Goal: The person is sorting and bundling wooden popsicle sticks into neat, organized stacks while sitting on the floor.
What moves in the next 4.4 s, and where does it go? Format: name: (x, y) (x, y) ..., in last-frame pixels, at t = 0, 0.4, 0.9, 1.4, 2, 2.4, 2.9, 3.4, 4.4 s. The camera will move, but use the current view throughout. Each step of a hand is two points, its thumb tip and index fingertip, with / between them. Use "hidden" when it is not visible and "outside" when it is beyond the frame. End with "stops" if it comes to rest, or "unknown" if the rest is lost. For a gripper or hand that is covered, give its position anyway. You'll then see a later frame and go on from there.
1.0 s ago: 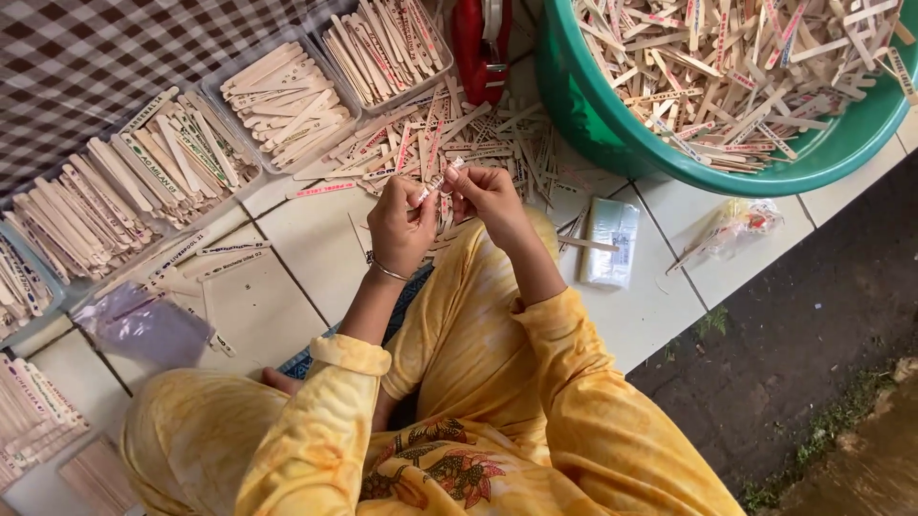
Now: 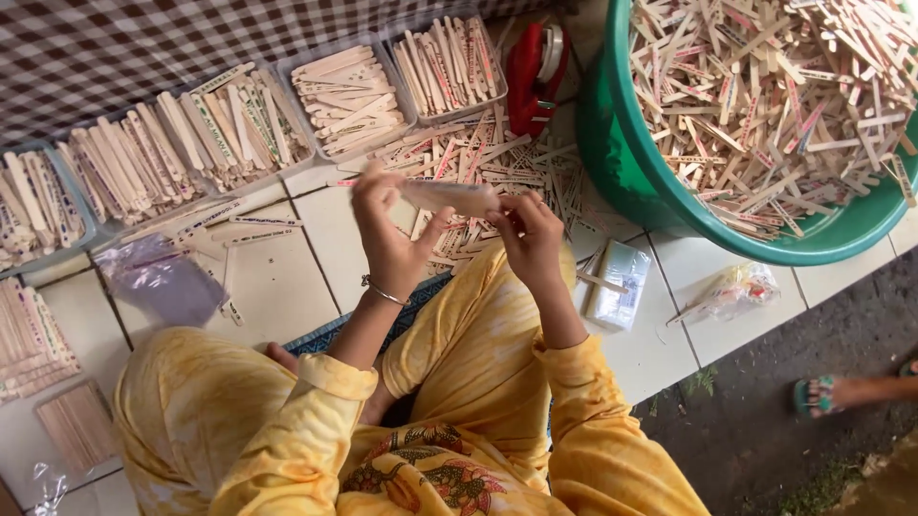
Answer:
flat wrapped bundle of popsicle sticks: (445, 198) (397, 217) (377, 246) (248, 279) outside outside outside outside outside
left hand: (452, 204)/(400, 180) (401, 201)/(381, 193) (389, 231)/(355, 222) (260, 271)/(253, 252) (29, 341)/outside (51, 333)/outside (62, 345)/outside (78, 323)/outside (470, 231)/(462, 211)
right hand: (493, 210)/(494, 205) (443, 247)/(449, 231) (408, 280)/(418, 253) (444, 236)/(437, 238) (426, 250)/(425, 254) (429, 251)/(430, 256) (425, 253)/(425, 257) (430, 250)/(436, 245) (451, 225)/(486, 149)

